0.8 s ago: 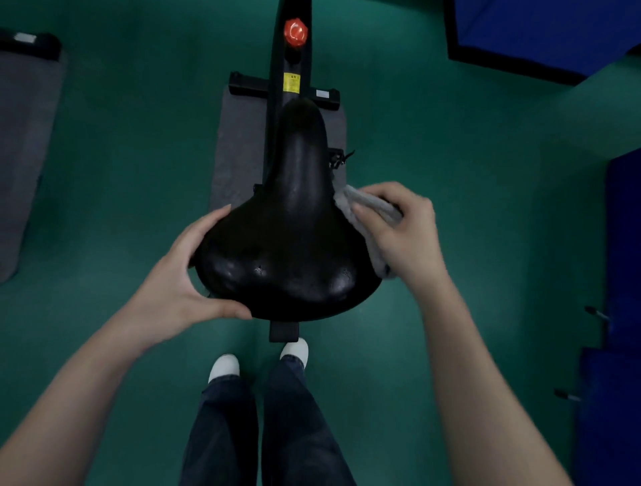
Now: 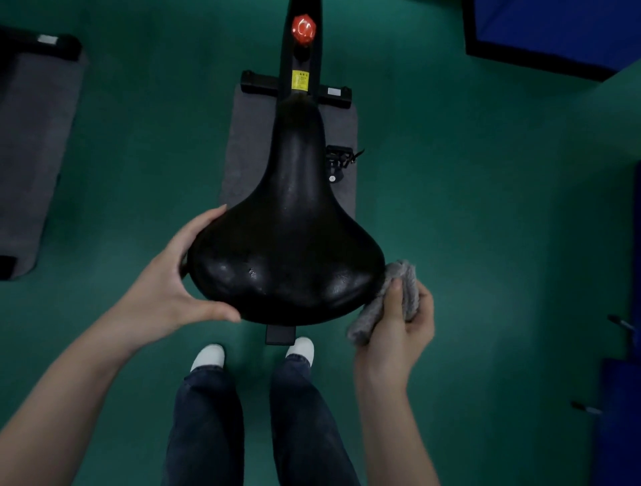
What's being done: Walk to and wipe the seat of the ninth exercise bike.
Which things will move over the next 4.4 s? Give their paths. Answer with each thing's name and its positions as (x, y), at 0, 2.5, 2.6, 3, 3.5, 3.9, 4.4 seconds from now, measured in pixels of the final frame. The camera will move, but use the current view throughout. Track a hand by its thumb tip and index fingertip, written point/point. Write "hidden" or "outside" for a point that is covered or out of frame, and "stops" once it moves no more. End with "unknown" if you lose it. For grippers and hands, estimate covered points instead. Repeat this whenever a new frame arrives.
small gray towel: (383, 299) hidden (221, 350) (205, 276) (196, 261) (201, 230) (213, 199)
left hand: (243, 326)/(235, 212) (183, 242)/(214, 208) (180, 243)/(215, 210) (177, 259)/(216, 208) (191, 282)/(228, 213) (197, 280)/(227, 211) (193, 278)/(202, 232)

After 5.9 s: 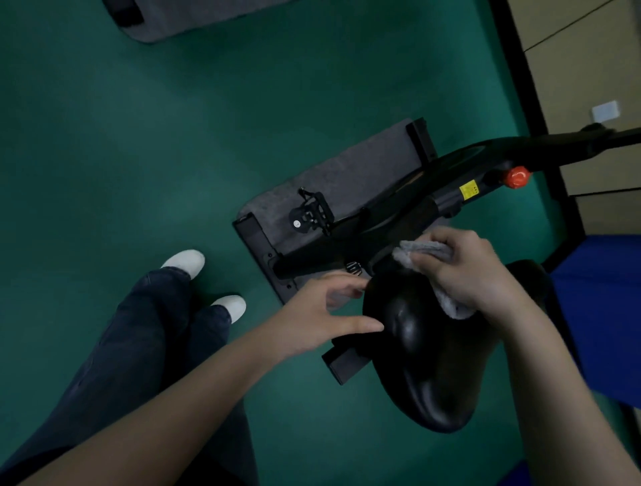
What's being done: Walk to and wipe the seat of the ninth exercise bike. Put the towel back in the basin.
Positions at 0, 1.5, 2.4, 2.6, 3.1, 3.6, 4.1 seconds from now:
small gray towel: (433, 269) outside outside outside outside outside outside
left hand: (378, 324)/(382, 288) outside/(520, 466) outside outside outside outside outside
right hand: (410, 254)/(411, 257) outside outside outside outside outside outside

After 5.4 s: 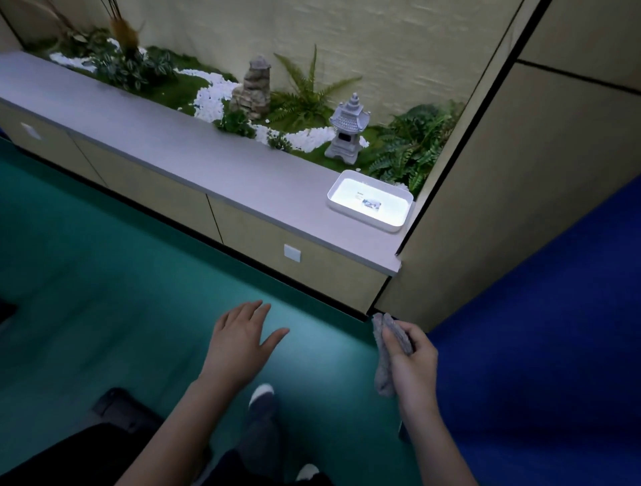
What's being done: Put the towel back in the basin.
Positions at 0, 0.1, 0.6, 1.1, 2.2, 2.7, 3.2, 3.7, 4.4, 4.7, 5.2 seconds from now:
small gray towel: (388, 350) (379, 320) (324, 223) (370, 178) (380, 97) (384, 105) (383, 107) (374, 118) (380, 125) (378, 135) (376, 138)
left hand: (285, 325)/(267, 299) (284, 299)/(269, 276) (282, 204)/(272, 193) (324, 167)/(316, 158) (390, 88)/(391, 100) (379, 102)/(386, 104) (379, 104)/(374, 102) (362, 108)/(370, 108) (375, 115)/(380, 123) (374, 122)/(374, 127) (370, 125)/(377, 128)
right hand: (384, 330)/(381, 328) (377, 303)/(374, 300) (323, 209)/(322, 209) (370, 168)/(370, 165) (389, 95)/(387, 89) (392, 108)/(401, 102) (381, 99)/(391, 114) (387, 124)/(383, 119) (396, 123)/(394, 117) (393, 138)/(392, 134) (393, 139)/(392, 137)

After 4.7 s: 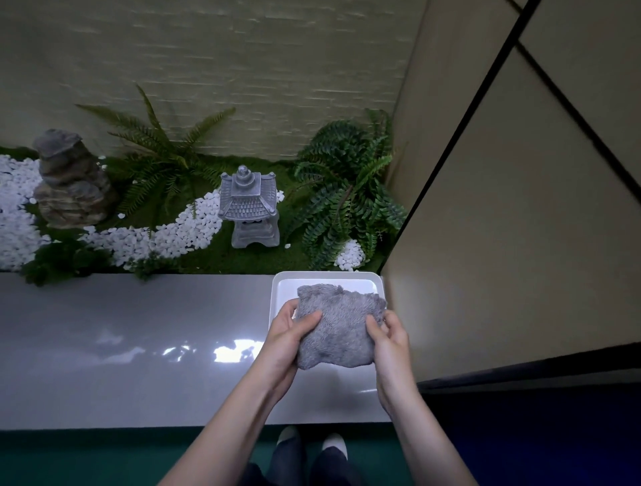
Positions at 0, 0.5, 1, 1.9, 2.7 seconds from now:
small gray towel: (339, 326) (336, 329) (335, 322) (326, 314) (327, 314)
left hand: (323, 313)/(320, 300) (314, 312)/(327, 302) (321, 302)/(335, 295) (306, 294)/(306, 296) (324, 328)/(316, 300)
right hand: (365, 318)/(362, 315) (363, 309)/(361, 312) (357, 312)/(346, 302) (343, 305)/(338, 293) (334, 322)/(340, 297)

